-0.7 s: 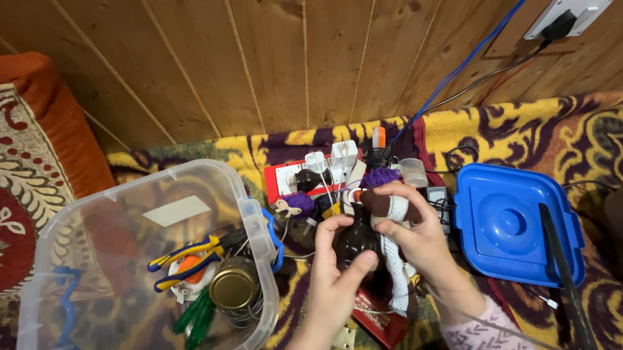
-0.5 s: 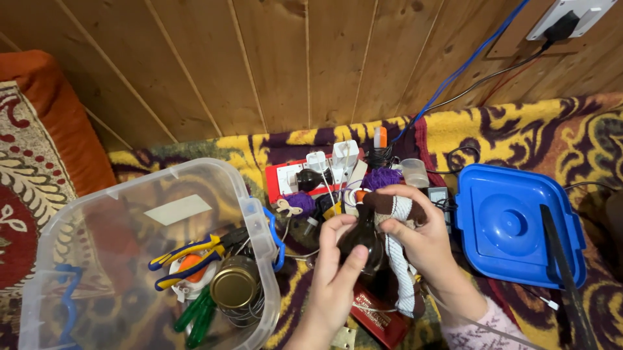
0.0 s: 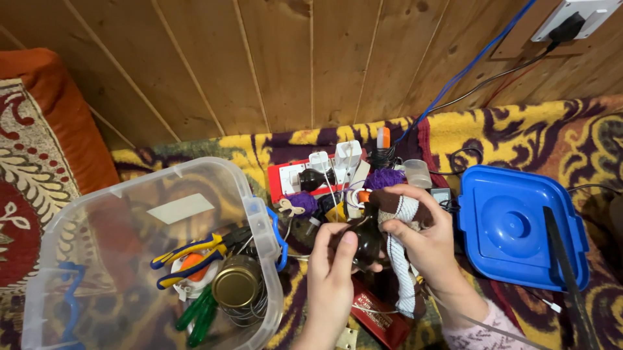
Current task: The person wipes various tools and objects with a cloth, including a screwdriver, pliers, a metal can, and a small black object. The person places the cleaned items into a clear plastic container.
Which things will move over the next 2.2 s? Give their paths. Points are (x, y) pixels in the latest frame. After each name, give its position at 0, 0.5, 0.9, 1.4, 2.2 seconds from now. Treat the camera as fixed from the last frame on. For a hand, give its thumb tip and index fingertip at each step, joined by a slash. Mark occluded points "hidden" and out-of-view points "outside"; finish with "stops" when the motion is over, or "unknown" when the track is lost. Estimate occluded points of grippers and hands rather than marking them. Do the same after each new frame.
left hand: (351, 233)/(355, 235) (358, 236)/(357, 229) (382, 249)/(352, 222) (384, 254)/(359, 222) (362, 235)/(356, 233)

